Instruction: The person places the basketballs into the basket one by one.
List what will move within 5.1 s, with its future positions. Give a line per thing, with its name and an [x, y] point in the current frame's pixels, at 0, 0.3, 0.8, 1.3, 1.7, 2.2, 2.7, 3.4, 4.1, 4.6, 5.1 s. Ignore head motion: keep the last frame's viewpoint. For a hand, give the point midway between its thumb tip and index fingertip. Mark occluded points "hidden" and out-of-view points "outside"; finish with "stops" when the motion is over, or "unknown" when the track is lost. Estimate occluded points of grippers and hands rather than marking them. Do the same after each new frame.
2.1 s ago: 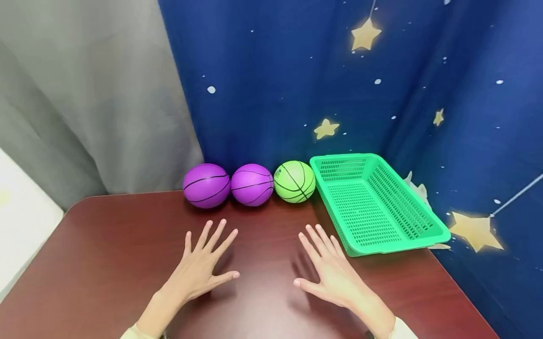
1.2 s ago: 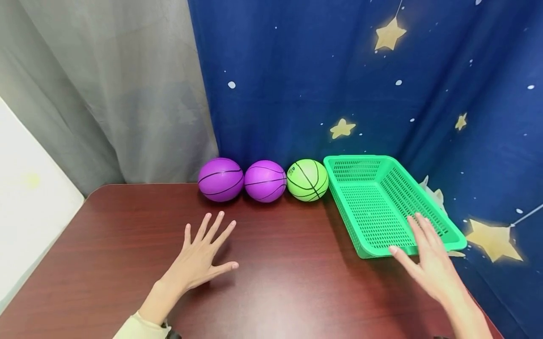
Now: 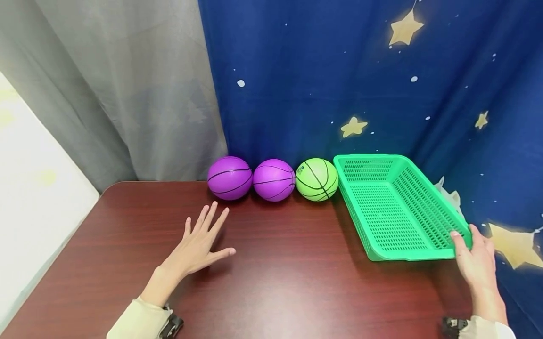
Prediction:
purple basketball: [230, 178] [230, 178] [230, 178] [230, 178] [230, 178] [231, 178] [232, 178] [228, 179] [264, 160] [342, 181] [381, 195]
left hand: [225, 230] [222, 220] [219, 198] [225, 183] [227, 177] [227, 180] [226, 180] [220, 177] [248, 161] [324, 181] [366, 193]

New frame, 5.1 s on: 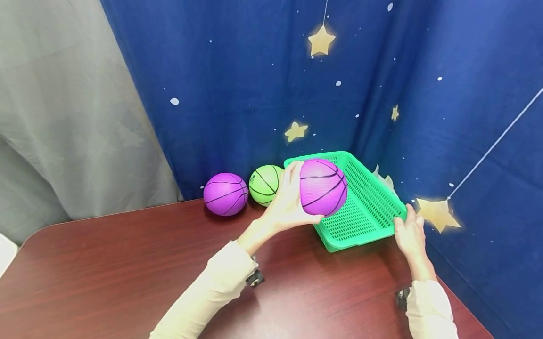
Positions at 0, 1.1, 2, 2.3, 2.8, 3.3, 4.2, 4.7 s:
purple basketball: [321, 188] [347, 210] [345, 216] stops
left hand: [310, 189] [341, 209] stops

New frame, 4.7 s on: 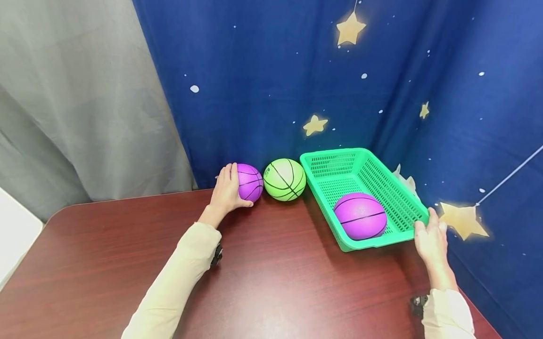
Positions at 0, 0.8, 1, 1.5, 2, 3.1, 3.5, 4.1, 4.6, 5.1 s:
purple basketball: [243, 185] [243, 185] [242, 185] [243, 185] [241, 185] [272, 168] [302, 162] [336, 167] [339, 173] [335, 180]
left hand: [238, 184] [236, 185] [236, 185] [236, 185] [234, 186] [262, 170] [292, 163] [326, 163] [334, 170] [332, 174]

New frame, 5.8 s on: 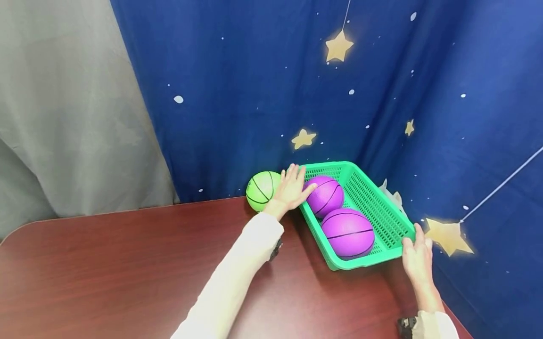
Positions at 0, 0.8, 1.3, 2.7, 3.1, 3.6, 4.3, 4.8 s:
green basketball: [266, 192] [249, 201] [247, 205] [245, 202] [253, 196] [261, 188] [293, 172] [327, 169]
left hand: [307, 175] [247, 189] [239, 195] [235, 195] [242, 189] [248, 180] [281, 168] [315, 165]

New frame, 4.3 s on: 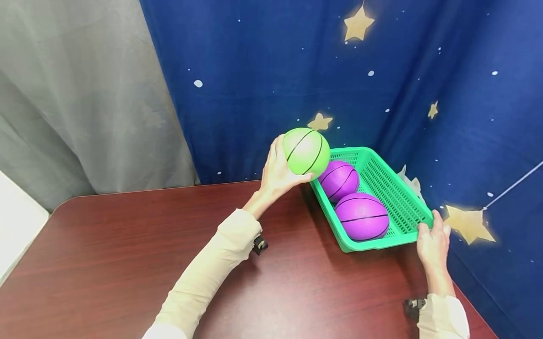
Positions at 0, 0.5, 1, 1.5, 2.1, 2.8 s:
green basketball: [305, 154] [341, 152] [365, 157] [382, 161] [388, 173] [384, 179]
left hand: [295, 153] [330, 150] [356, 153] [371, 158] [381, 169] [362, 174]

